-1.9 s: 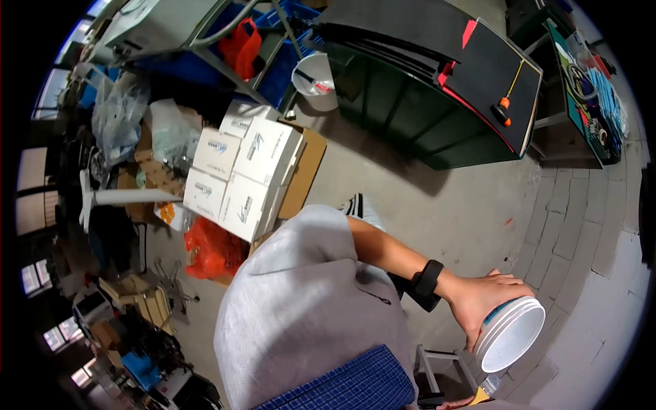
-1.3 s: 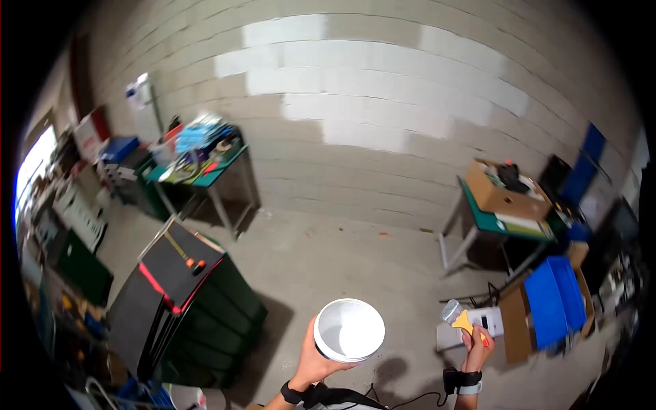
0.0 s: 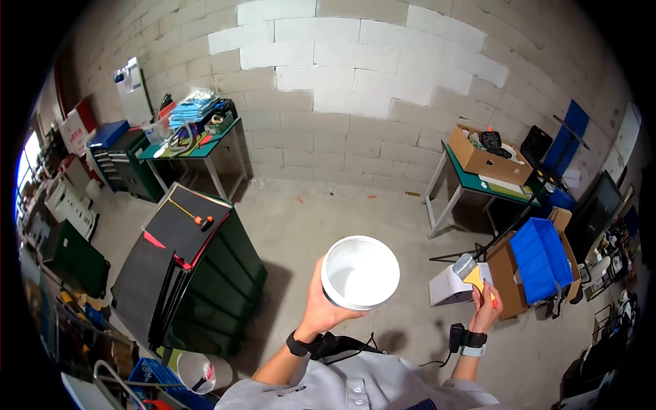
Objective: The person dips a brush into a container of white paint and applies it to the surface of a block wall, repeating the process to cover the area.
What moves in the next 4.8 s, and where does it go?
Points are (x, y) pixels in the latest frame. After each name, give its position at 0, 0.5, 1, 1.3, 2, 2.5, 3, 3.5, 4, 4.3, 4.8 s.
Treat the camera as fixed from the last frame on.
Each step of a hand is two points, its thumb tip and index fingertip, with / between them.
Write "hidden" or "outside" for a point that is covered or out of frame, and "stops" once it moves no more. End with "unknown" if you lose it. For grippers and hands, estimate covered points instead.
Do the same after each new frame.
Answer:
white paint container: (361, 274) (367, 272) (382, 271) (387, 268) (357, 261) (359, 257) (365, 260) (371, 264) (381, 268) (387, 269) (369, 266)
yellow-handled paintbrush: (475, 278) (477, 286) (479, 298) (477, 298) (465, 276) (464, 278) (465, 283) (468, 288) (471, 297) (474, 303) (471, 303)
left hand: (369, 311)/(343, 252) (374, 308)/(351, 253) (388, 305)/(367, 252) (391, 301)/(373, 249) (365, 293)/(337, 243) (366, 289)/(339, 239) (370, 292)/(344, 240) (376, 297)/(350, 244) (386, 301)/(362, 248) (389, 302)/(368, 249) (374, 299)/(354, 249)
right hand: (488, 282)/(485, 279) (492, 293)/(489, 290) (493, 305)/(489, 302) (491, 306)/(487, 303) (480, 280)/(476, 278) (478, 281)/(474, 279) (479, 286)/(475, 285) (482, 291)/(477, 290) (485, 303)/(480, 301) (488, 310)/(484, 308) (485, 308)/(481, 306)

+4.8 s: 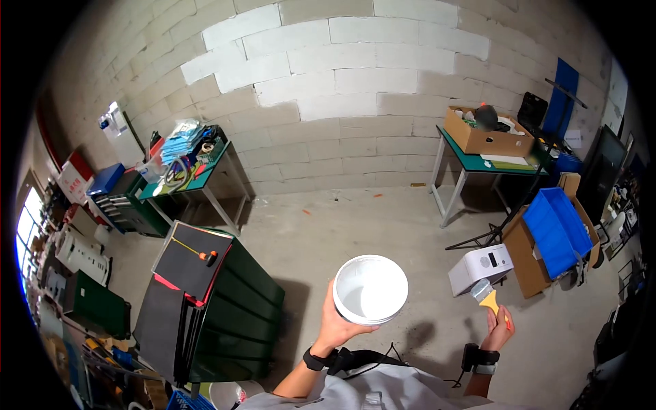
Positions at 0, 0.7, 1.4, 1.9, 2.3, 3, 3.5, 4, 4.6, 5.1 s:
white paint container: (370, 290) (284, 296) (274, 295) (349, 269) (352, 263) (322, 268) (325, 269) (336, 269) (345, 272) (342, 273)
yellow-handled paintbrush: (490, 300) (436, 275) (399, 247) (472, 246) (471, 252) (457, 253) (459, 259) (469, 267) (476, 276) (476, 274)
left hand: (379, 324)/(352, 274) (290, 330)/(271, 282) (288, 326)/(261, 281) (364, 302)/(328, 254) (365, 296)/(330, 248) (336, 300)/(302, 254) (339, 300)/(305, 256) (350, 301)/(319, 256) (356, 305)/(329, 258) (354, 306)/(324, 258)
right hand: (504, 305)/(501, 302) (452, 278)/(451, 275) (420, 249)/(417, 246) (489, 251)/(483, 247) (489, 257)/(484, 253) (476, 258)/(472, 254) (476, 262)/(472, 259) (485, 272)/(482, 268) (492, 282)/(488, 278) (492, 281)/(488, 277)

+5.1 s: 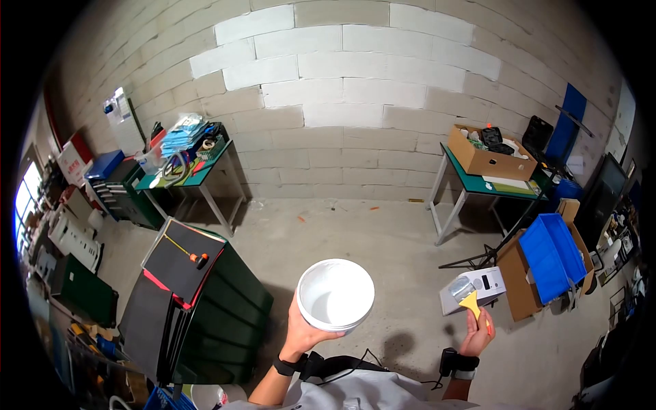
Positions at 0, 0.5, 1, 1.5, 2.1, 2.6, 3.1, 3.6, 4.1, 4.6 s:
white paint container: (335, 295) (332, 297) (333, 295) (359, 285) (400, 279) (378, 263) (308, 227) (270, 202) (299, 145) (302, 128)
yellow-handled paintbrush: (469, 301) (471, 298) (467, 286) (473, 283) (489, 295) (481, 273) (371, 194) (272, 191) (300, 136) (306, 115)
left hand: (345, 330)/(318, 278) (343, 331)/(312, 280) (349, 327)/(312, 278) (378, 317)/(342, 273) (412, 307)/(383, 269) (391, 291)/(358, 251) (326, 250)/(282, 216) (283, 218)/(251, 189) (305, 156)/(286, 136) (309, 135)/(293, 125)
right hand: (485, 309)/(482, 305) (491, 305)/(482, 300) (493, 292)/(480, 288) (496, 288)/(486, 286) (506, 299)/(498, 299) (498, 277)/(490, 274) (407, 185)/(392, 184) (275, 183)/(277, 182) (301, 134)/(303, 133) (312, 114)/(311, 112)

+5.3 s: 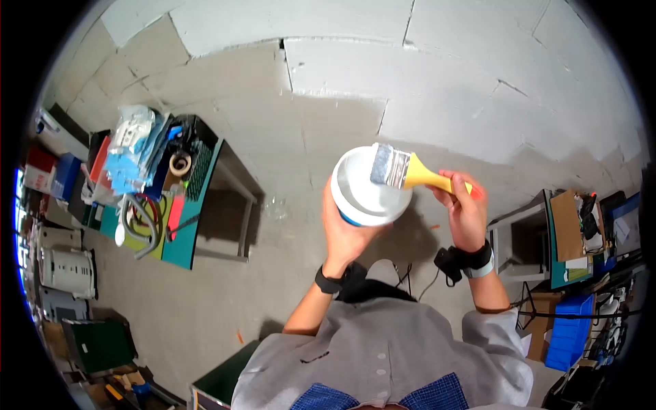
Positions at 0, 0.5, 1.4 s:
white paint container: (370, 188) (382, 100) (280, 55)
yellow-handled paintbrush: (418, 173) (423, 96) outside
left hand: (391, 217)/(348, 168) (398, 132)/(358, 84) (299, 75)/(254, 51)
right hand: (459, 171)/(441, 171) (461, 95)/(443, 97) outside

